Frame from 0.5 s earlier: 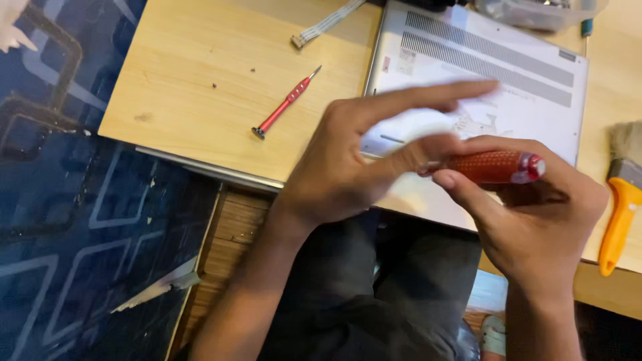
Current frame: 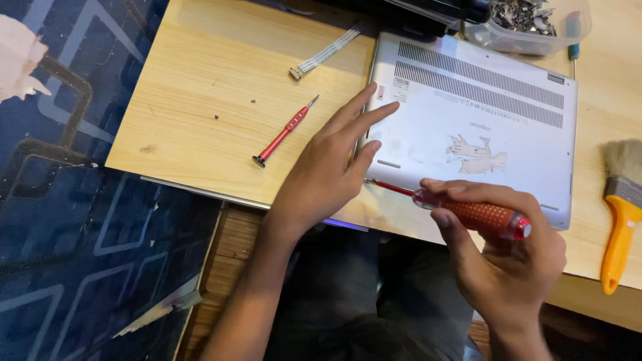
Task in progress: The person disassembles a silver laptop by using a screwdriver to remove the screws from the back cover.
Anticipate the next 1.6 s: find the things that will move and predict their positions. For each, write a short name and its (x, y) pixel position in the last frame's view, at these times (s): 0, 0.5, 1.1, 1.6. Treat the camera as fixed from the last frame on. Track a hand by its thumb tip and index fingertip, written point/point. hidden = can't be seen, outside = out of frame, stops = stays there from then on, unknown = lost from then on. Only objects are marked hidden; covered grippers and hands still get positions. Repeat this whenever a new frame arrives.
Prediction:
large red-handled screwdriver: (456, 209) (451, 206) (564, 168) (541, 154)
silver laptop: (469, 128) (469, 128) (463, 125) (423, 130)
left hand: (376, 142)/(396, 106) (311, 172)/(357, 140) (408, 169)/(429, 115) (366, 213)/(373, 151)
right hand: (439, 209)/(459, 198) (439, 203)/(461, 199) (587, 161)/(601, 163) (575, 140)/(565, 151)

